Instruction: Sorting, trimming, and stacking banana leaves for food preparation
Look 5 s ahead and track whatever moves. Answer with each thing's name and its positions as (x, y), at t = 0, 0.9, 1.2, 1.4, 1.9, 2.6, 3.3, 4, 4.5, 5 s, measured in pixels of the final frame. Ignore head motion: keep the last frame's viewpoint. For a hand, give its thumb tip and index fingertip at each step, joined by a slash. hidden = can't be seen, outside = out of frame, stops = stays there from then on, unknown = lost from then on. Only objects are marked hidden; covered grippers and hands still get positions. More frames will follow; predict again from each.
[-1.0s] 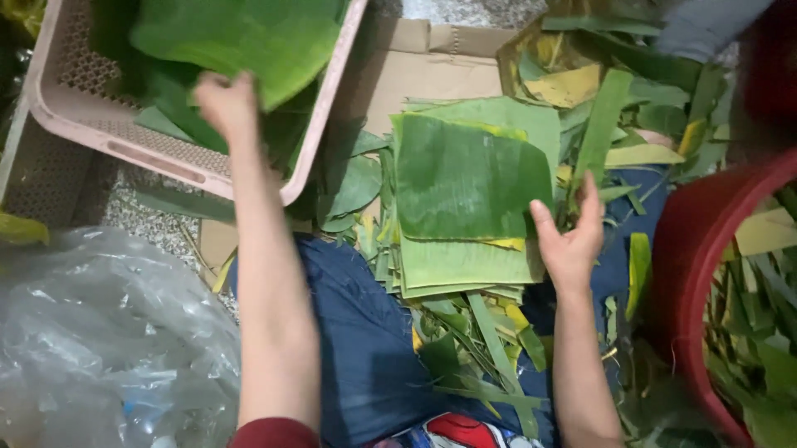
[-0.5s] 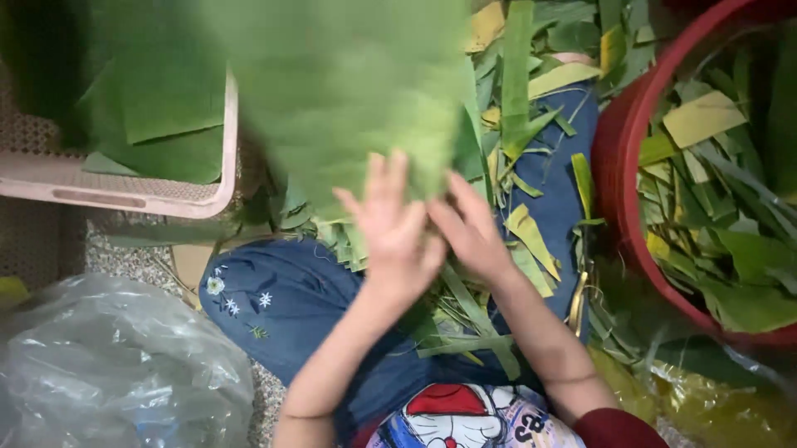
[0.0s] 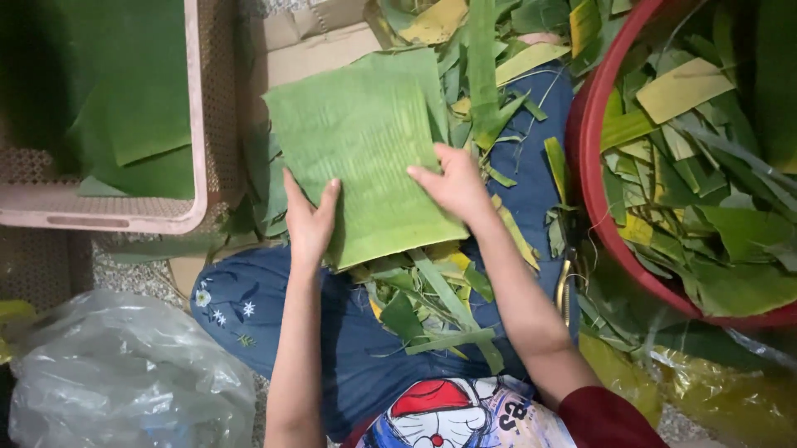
large light-green banana leaf sheet: (364, 168) (355, 157) (341, 161) stops
triangular dark-green banana leaf piece: hidden hidden hidden hidden hidden hidden (756, 83) (742, 90) outside (636, 169)
left hand: (335, 180)/(285, 168) (332, 179)/(276, 148) (375, 188)/(362, 146) (377, 192)/(363, 149) (376, 193)/(361, 154) (374, 195)/(355, 152) (366, 193)/(349, 151) (365, 192)/(347, 152) (383, 191)/(369, 152) (355, 209)/(344, 174)
right hand: (412, 169)/(417, 158) (416, 155)/(424, 164) (387, 157)/(401, 155) (422, 198)/(428, 164) (631, 161)/(648, 156) outside (726, 131)/(789, 115) (715, 140)/(755, 133) (720, 151)/(741, 153) unknown

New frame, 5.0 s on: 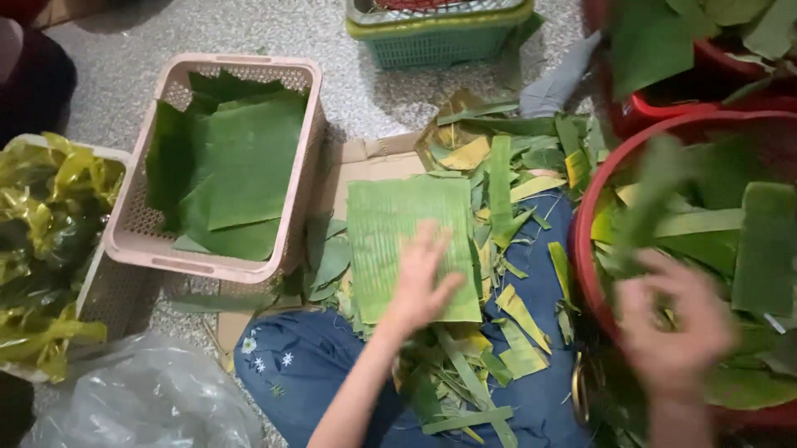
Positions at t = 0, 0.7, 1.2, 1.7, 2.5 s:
triangular dark-green banana leaf piece: (636, 266) (442, 337) (409, 223) stops
left hand: (413, 260)/(407, 235) (402, 317)/(416, 312) (355, 239)/(351, 242) (362, 240)/(358, 240) (359, 281)/(361, 283)

